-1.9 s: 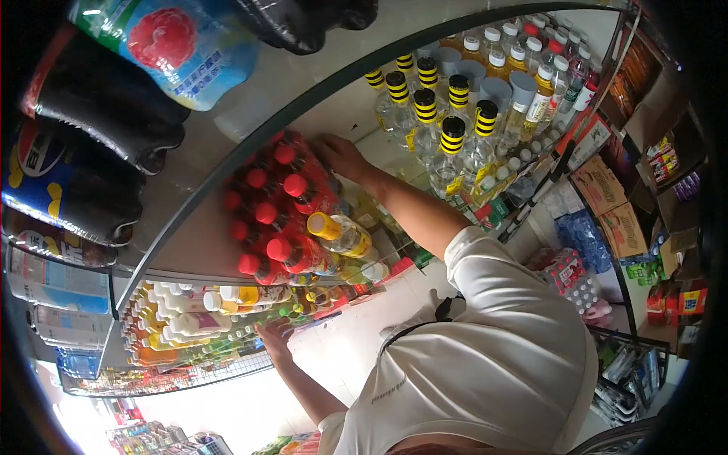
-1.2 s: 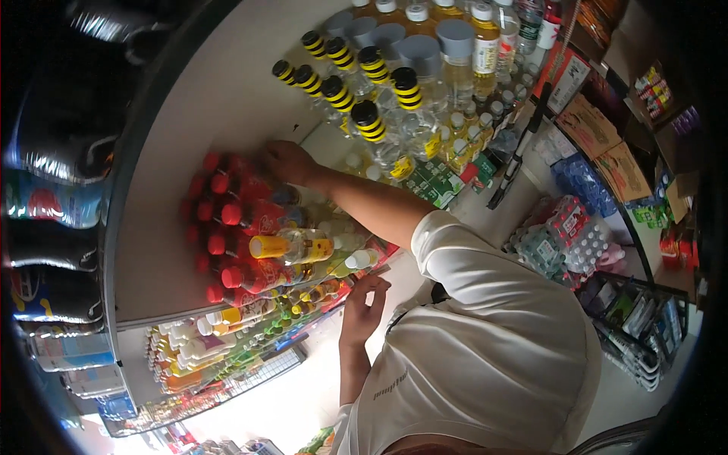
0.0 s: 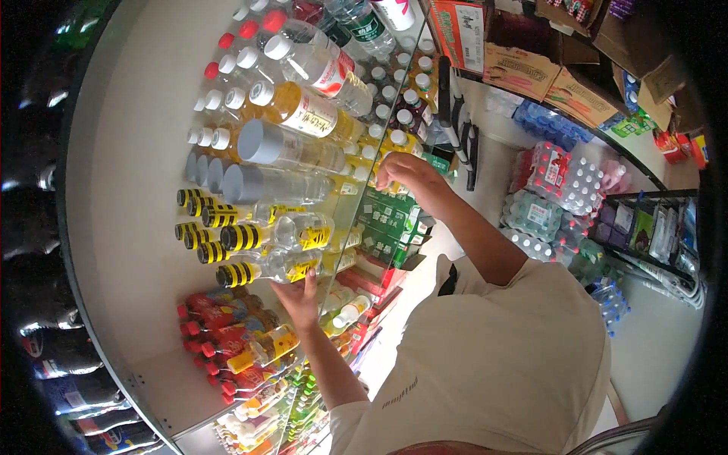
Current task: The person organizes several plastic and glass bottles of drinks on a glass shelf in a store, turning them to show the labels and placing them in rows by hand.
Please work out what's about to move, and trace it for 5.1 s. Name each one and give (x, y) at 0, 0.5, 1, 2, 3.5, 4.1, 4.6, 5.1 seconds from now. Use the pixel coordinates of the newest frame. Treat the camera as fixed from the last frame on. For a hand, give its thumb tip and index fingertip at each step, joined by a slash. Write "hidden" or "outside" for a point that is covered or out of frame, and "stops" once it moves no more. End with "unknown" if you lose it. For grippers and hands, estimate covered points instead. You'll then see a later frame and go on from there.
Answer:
left hand: (308, 271)/(268, 261) (308, 274)/(273, 261) (318, 268)/(275, 270) (329, 253)/(290, 249) stops
right hand: (389, 165)/(386, 186) (344, 193)/(348, 196) (349, 213)/(342, 209) (352, 207)/(339, 205) stops

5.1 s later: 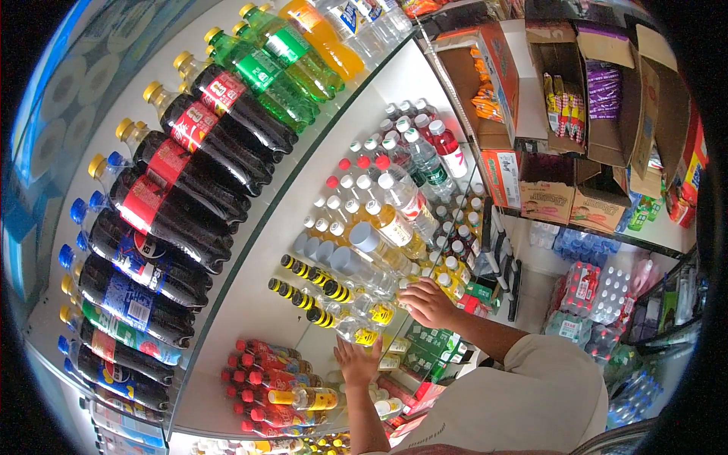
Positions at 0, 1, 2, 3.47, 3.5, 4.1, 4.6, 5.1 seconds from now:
left hand: (381, 343)/(348, 333) (364, 330)/(355, 314) (372, 342)/(346, 338) (376, 343)/(346, 337) (375, 343)/(347, 337) (379, 342)/(354, 340) (379, 338)/(348, 333) (372, 356)/(352, 337)

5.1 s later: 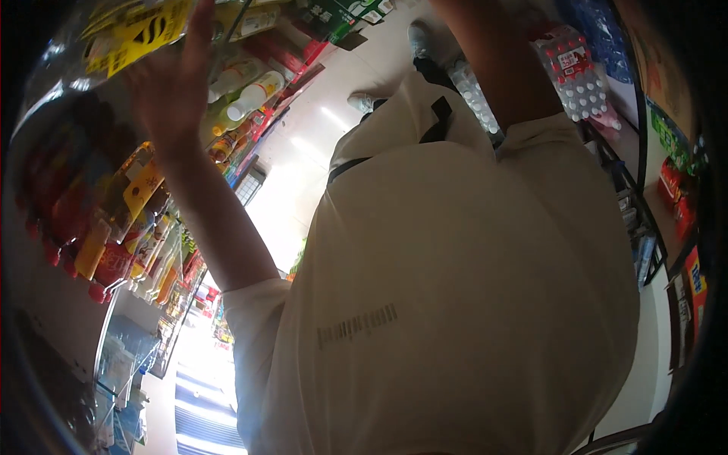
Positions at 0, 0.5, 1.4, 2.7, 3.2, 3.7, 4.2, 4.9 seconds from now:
white-capped C100 lemon drink bottle: (256, 96) (255, 96) (254, 96) (242, 215) (243, 203) (244, 195) (247, 186) (283, 144)
left hand: (214, 36)/(163, 8) (244, 56)/(182, 35) (260, 196)/(259, 184) (221, 234)/(234, 209) (235, 227)/(232, 195) (236, 227)/(230, 191) (245, 230)/(225, 198) (256, 219)/(243, 201)
right hand: outside outside (257, 111)/(240, 91) (213, 215)/(224, 200) (231, 222)/(220, 192) (237, 209)/(221, 181) (212, 184)/(226, 174) (244, 123)/(246, 157)

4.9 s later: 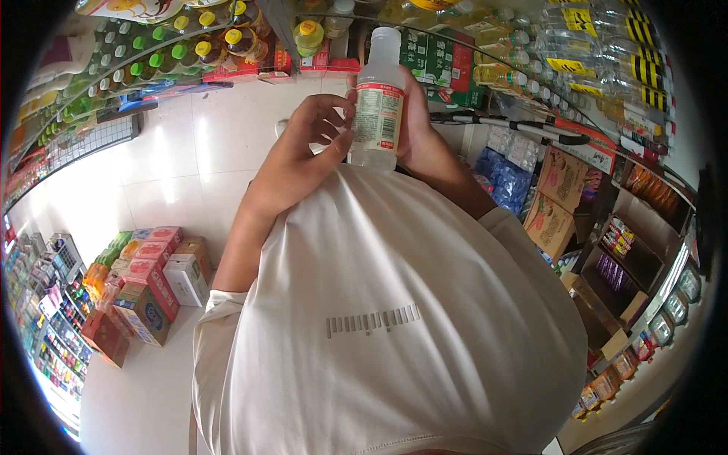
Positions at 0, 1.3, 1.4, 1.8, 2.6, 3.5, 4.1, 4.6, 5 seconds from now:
white-capped C100 lemon drink bottle: (379, 106) (379, 125) (378, 126) (359, 130) (247, 133) (170, 181) (158, 197) (168, 193) (175, 183)
left hand: (349, 138)/(348, 107) (330, 126)/(315, 94) (318, 121)/(299, 86) (317, 136)/(314, 99) (219, 153)/(206, 120) (160, 170)/(169, 149) (136, 172)/(168, 167) (140, 173)/(174, 161) (150, 180)/(169, 154)
right hand: (402, 64)/(353, 78) (392, 78)/(349, 109) (391, 78)/(348, 110) (382, 79)/(329, 108) (268, 76)/(231, 112) (157, 146)/(171, 144) (152, 125)/(160, 140) (156, 157)/(166, 151) (174, 180)/(173, 151)

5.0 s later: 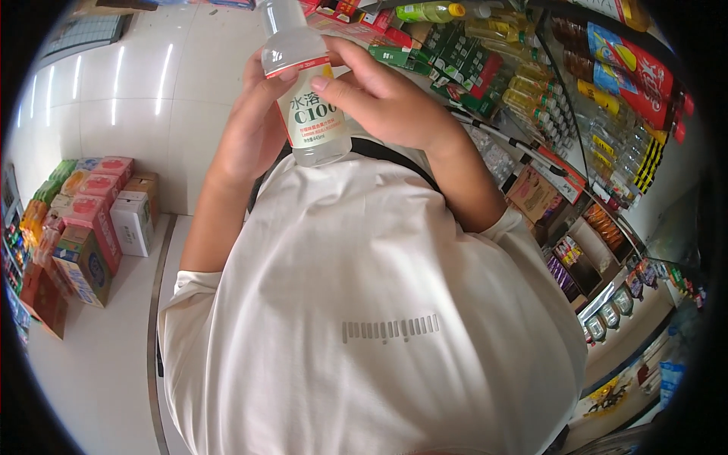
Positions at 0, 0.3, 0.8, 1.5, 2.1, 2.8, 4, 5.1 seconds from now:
white-capped C100 lemon drink bottle: (305, 89) (303, 85) (306, 87) (299, 88) (265, 97) (265, 97) (326, 72) (378, 97)
left hand: (285, 67)/(293, 46) (278, 86)/(288, 44) (284, 98)/(285, 44) (273, 76)/(288, 46) (217, 60)/(287, 53) (224, 58)/(285, 61) (288, 60)/(295, 44) (333, 62)/(339, 55)
right hand: (318, 85)/(308, 45) (322, 98)/(303, 50) (324, 99)/(304, 49) (322, 106)/(309, 48) (311, 113)/(292, 52) (291, 136)/(289, 60) (309, 74)/(316, 44) (397, 36)/(336, 96)

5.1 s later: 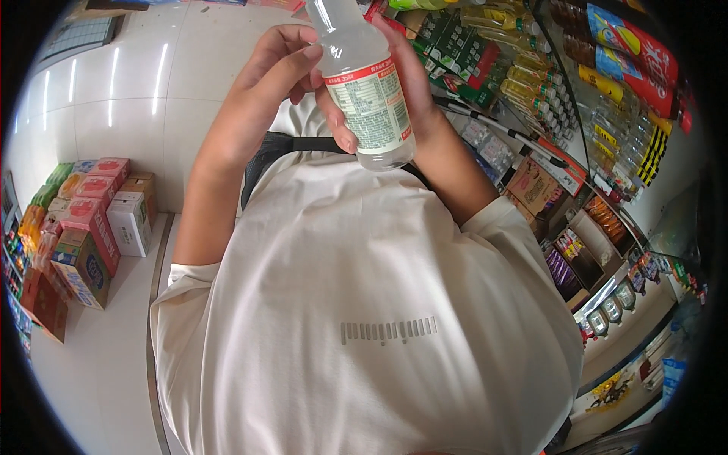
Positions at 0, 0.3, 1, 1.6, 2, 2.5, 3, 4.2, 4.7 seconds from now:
white-capped C100 lemon drink bottle: (363, 84) (366, 96) (386, 97) (454, 158) (506, 142) (525, 106) (486, 71) (440, 20) (444, 18)
left hand: (312, 48)/(321, 42) (318, 55)/(326, 48) (419, 84)/(371, 54) (444, 132)/(448, 117) (507, 128)/(486, 118) (269, 130)/(260, 123) (264, 145)/(260, 147) unknown
right hand: (383, 19)/(317, 84) (377, 26)/(315, 94) (425, 81)/(408, 78) (490, 155)/(477, 131) (512, 153)/(505, 133) (520, 113)/(528, 100) (488, 69)/(495, 66) (449, 17)/(463, 5) (449, 22)/(461, 7)

